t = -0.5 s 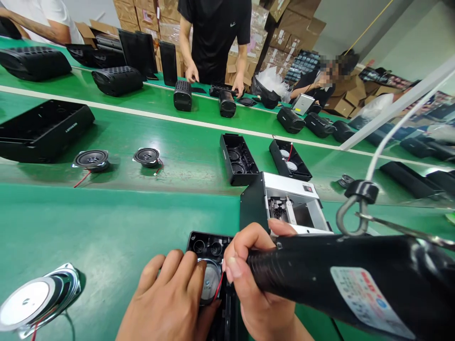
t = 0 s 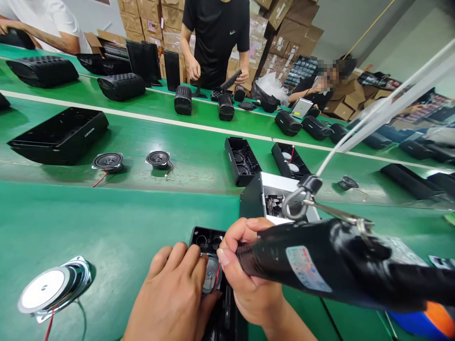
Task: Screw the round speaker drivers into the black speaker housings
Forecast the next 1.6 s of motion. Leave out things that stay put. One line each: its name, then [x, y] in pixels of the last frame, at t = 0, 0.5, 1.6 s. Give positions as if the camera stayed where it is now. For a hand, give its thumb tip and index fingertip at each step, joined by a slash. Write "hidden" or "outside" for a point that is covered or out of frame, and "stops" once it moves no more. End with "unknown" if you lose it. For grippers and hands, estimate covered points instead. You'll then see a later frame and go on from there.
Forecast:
black electric screwdriver: [309, 260] [408, 303] outside
black speaker housing: [212, 289] [206, 290] [205, 312]
right hand: [222, 251]/[235, 233] [274, 261]/[308, 240] outside

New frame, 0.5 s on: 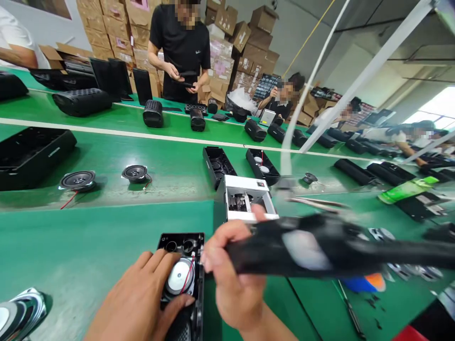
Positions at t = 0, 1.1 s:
black electric screwdriver: [299, 248] [270, 317]
black speaker housing: [181, 294] [180, 315]
right hand: [221, 241]/[245, 220] [220, 305]/[227, 311]

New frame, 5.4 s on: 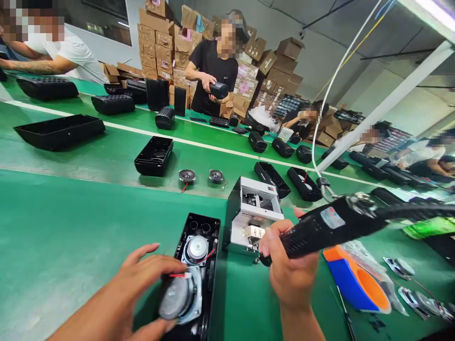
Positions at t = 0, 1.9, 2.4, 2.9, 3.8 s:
black electric screwdriver: [327, 225] hidden [252, 267] [388, 274] [369, 262]
round silver speaker driver: [179, 296] [192, 296] [192, 301] [188, 293] [191, 290]
left hand: [157, 312]/[173, 273] [178, 303]/[201, 291] [178, 297]/[205, 289] [167, 301]/[198, 282] [176, 299]/[199, 273]

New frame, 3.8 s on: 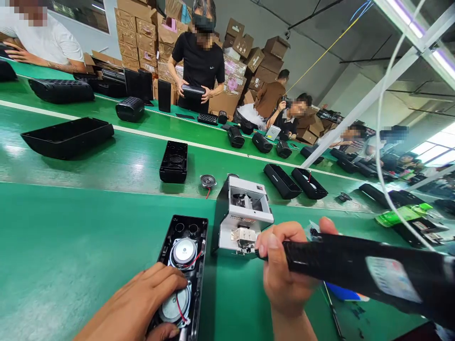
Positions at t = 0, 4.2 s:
black electric screwdriver: [363, 268] [278, 338]
black speaker housing: [181, 279] [157, 299]
round silver speaker driver: [176, 303] [183, 293]
left hand: [158, 315]/[185, 284] outside/[192, 277]
right hand: [272, 232]/[322, 216] [227, 327]/[253, 310]

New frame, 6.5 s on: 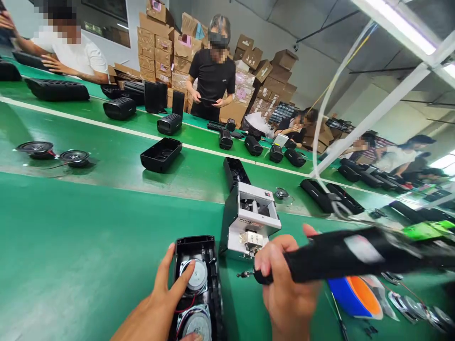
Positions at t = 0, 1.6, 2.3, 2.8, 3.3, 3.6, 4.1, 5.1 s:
black electric screwdriver: [341, 256] [285, 297] [365, 263] [351, 302] [315, 299] [296, 270] [264, 245] [382, 274]
black speaker housing: hidden [196, 307] [198, 304] [200, 302] [199, 304] [198, 304] [198, 306] [194, 297]
round silver speaker driver: hidden [197, 333] [197, 330] [197, 328] [198, 331] [197, 331] [198, 330] [195, 323]
right hand: [274, 240]/[306, 224] [217, 282]/[230, 269] [283, 232]/[321, 221] [286, 267]/[337, 251] [240, 280]/[269, 257] [232, 269]/[255, 245] [214, 270]/[229, 239] [285, 247]/[329, 231]

